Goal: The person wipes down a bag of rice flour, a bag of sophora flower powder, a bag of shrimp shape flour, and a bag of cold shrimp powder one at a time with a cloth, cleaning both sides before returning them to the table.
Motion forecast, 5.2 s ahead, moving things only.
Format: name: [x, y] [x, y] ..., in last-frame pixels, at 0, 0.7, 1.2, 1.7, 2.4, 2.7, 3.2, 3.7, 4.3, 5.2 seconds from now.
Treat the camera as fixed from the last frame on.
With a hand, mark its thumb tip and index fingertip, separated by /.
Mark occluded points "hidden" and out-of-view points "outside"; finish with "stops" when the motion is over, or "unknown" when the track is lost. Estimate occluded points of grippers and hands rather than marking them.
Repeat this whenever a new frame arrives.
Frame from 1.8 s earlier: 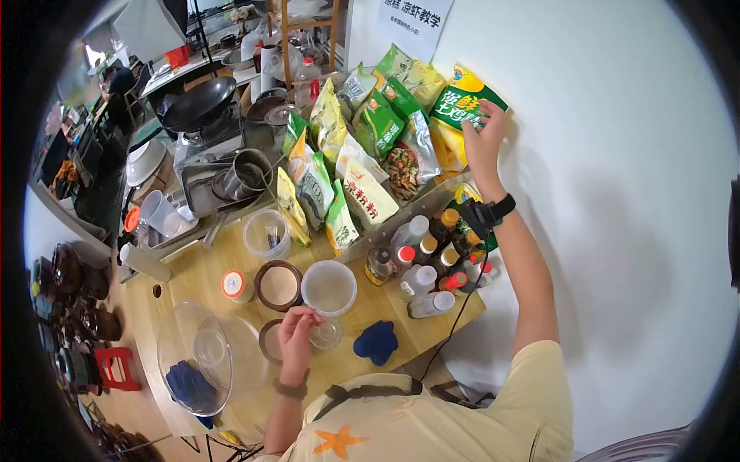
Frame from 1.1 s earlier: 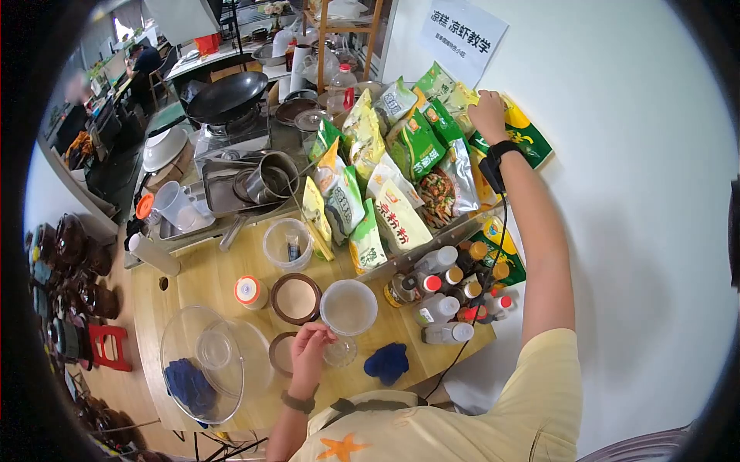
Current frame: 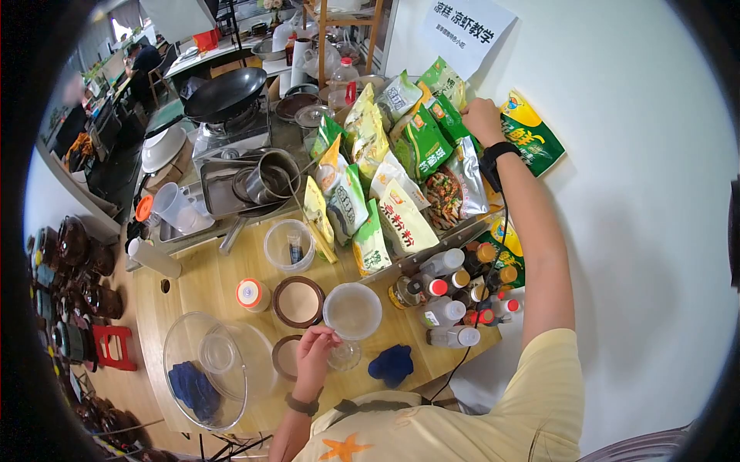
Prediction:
yellow rice flour bag: [464, 106] [462, 102] [466, 107] [472, 99] [519, 105] [536, 161] [415, 398] [397, 424] [403, 408] [315, 371]
left hand: [323, 335]/[330, 332] [323, 334]/[329, 332] [321, 338]/[327, 336] [312, 335]/[316, 333] [317, 350]/[320, 345] [339, 364]/[338, 351] [388, 421]/[366, 358] [383, 438]/[387, 391] [375, 426]/[375, 399] [311, 408]/[307, 391]
right hand: [466, 114]/[465, 112] [461, 111]/[469, 104] [473, 110]/[477, 110] [491, 89]/[492, 93] [560, 81]/[555, 82] [590, 130]/[589, 121] [464, 397]/[456, 392] [435, 420]/[425, 415] [445, 379]/[445, 367] [391, 380]/[391, 363]

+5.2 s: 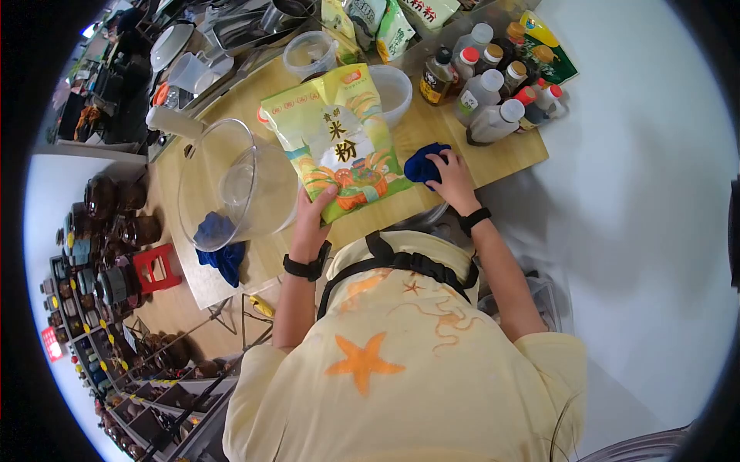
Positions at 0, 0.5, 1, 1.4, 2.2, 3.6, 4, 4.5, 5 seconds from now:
yellow rice flour bag: [338, 141] [348, 143] [350, 145] [357, 143] [389, 113] [360, 112] [352, 117] [374, 105] [373, 106]
dark blue cloth: [425, 164] [458, 161] [464, 164] [469, 161] [398, 159] [390, 151] [412, 163] [398, 164] [395, 163]
left hand: [332, 186]/[329, 173] [340, 187]/[333, 173] [344, 188]/[337, 173] [353, 188]/[346, 171] [378, 165]/[383, 146] [287, 170]/[347, 142] [311, 179]/[358, 158] [331, 184]/[364, 140] [329, 152]/[377, 134]
right hand: [433, 182]/[431, 158] [477, 153]/[478, 145] [480, 154]/[481, 133] [480, 147]/[481, 122] [389, 202]/[370, 171] [374, 212]/[351, 196] [385, 224]/[365, 204] [401, 179]/[386, 149] [397, 178]/[373, 157]

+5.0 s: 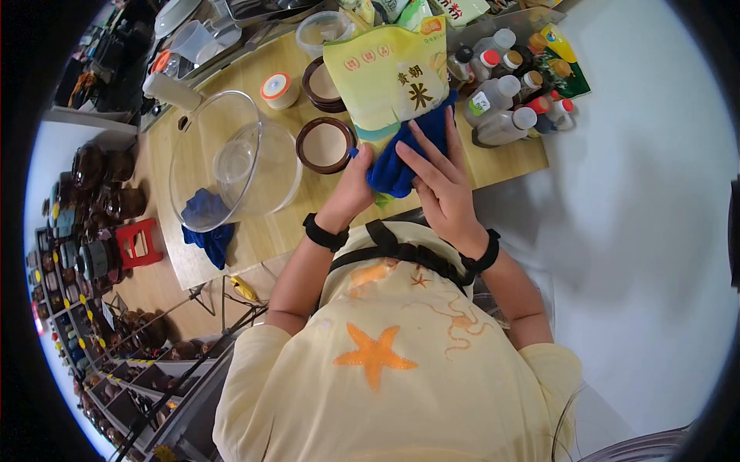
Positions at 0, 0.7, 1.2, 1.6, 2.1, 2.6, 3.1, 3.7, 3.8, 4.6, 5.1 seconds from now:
yellow rice flour bag: [395, 95] [390, 111] [407, 125] [402, 130] [398, 139] [426, 130] [422, 116] [367, 108] [360, 104] hidden hidden
dark blue cloth: [410, 156] [389, 134] [401, 130] [404, 117] [423, 100] [494, 108] [471, 113] [409, 133] [387, 141] [375, 114] [386, 128]
left hand: [347, 137]/[393, 124] [382, 163]/[381, 119] [404, 181]/[396, 120] [396, 187]/[385, 141] [389, 190]/[383, 144] [385, 159]/[388, 134] [379, 109]/[374, 94] [334, 113]/[356, 85] [319, 121]/[367, 95] unknown
right hand: [415, 173]/[396, 148] [363, 195]/[331, 164] [381, 167]/[353, 133] [441, 112]/[426, 76] [464, 108]/[464, 66] [510, 113]/[495, 100] [463, 125]/[432, 117] [400, 153]/[385, 102] [375, 191]/[359, 134] [378, 125]/[369, 75] [358, 164]/[329, 135]

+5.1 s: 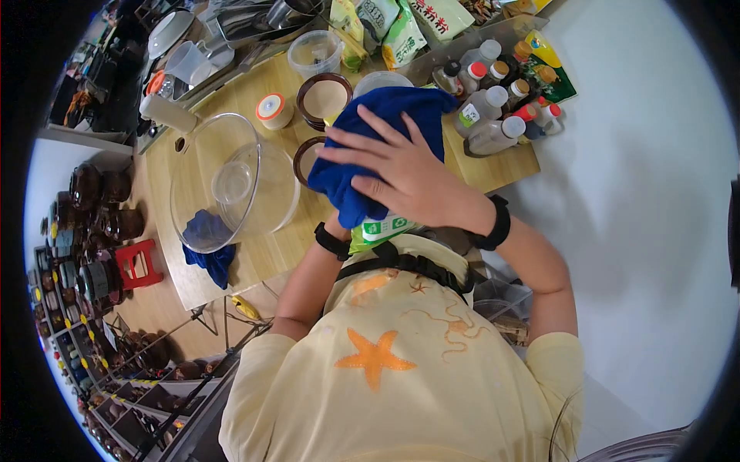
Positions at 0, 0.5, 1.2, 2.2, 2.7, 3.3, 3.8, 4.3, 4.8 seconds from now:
yellow rice flour bag: hidden hidden hidden [366, 149] [394, 116] [432, 117] [388, 98] [376, 76] [388, 95]
dark blue cloth: [382, 148] [382, 179] [409, 116] [395, 167] [439, 165] [487, 160] [473, 118] [442, 142] [460, 123]
right hand: [357, 183]/[328, 157] [387, 232]/[357, 197] [448, 104]/[418, 105] [361, 235]/[329, 206] [400, 180]/[432, 125] [479, 145]/[481, 128] [451, 125]/[462, 86] [374, 202]/[361, 160] [431, 150]/[438, 103]

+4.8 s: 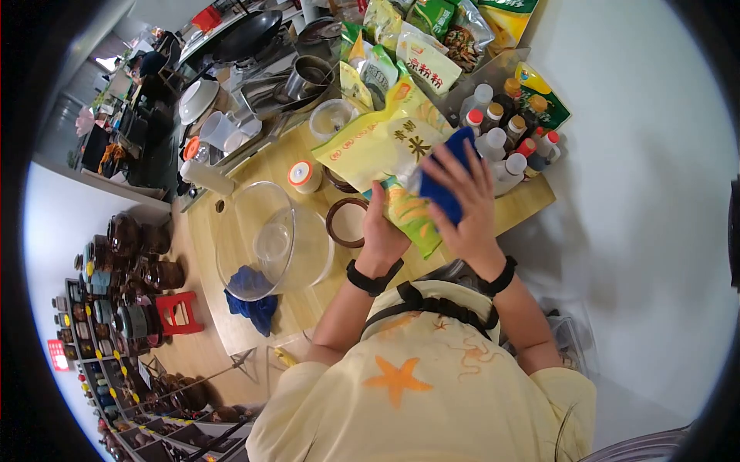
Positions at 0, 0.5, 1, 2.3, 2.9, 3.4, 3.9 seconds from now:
yellow rice flour bag: [393, 159] [428, 194] [404, 168] [409, 186] [397, 183] [403, 186] [394, 182]
dark blue cloth: [449, 176] [456, 153] [417, 196] [483, 198] [471, 194] [456, 219] [427, 246]
left hand: [369, 185]/[406, 169] [399, 195]/[430, 182] [352, 191]/[402, 173] [398, 207]/[410, 190] [390, 197]/[401, 183] [395, 196]/[408, 186] [386, 190]/[398, 179]
right hand: [429, 202]/[427, 162] [456, 153]/[454, 122] [382, 244]/[369, 213] [477, 188]/[474, 190] [460, 198]/[469, 182] [442, 229]/[452, 210] [425, 266]/[417, 251]

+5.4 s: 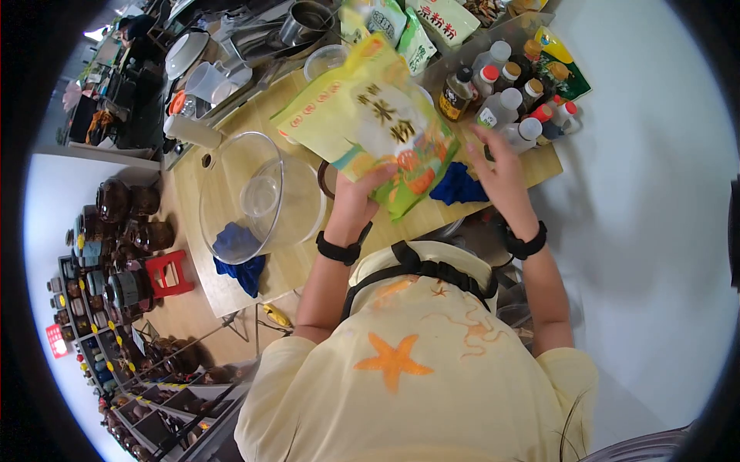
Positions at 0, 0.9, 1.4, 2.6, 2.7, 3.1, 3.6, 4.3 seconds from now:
yellow rice flour bag: [376, 125] [444, 128] [436, 132] hidden hidden outside outside outside
left hand: [390, 169]/[382, 144] [424, 141]/[415, 120] [413, 125]/[404, 110] [454, 45]/[453, 31] [432, 35]/[430, 23] [392, 30]/[394, 25] [393, 35]/[396, 32] [403, 49]/[406, 46]
right hand: [467, 151]/[474, 129] [481, 132]/[478, 103] [471, 138]/[465, 98] unknown

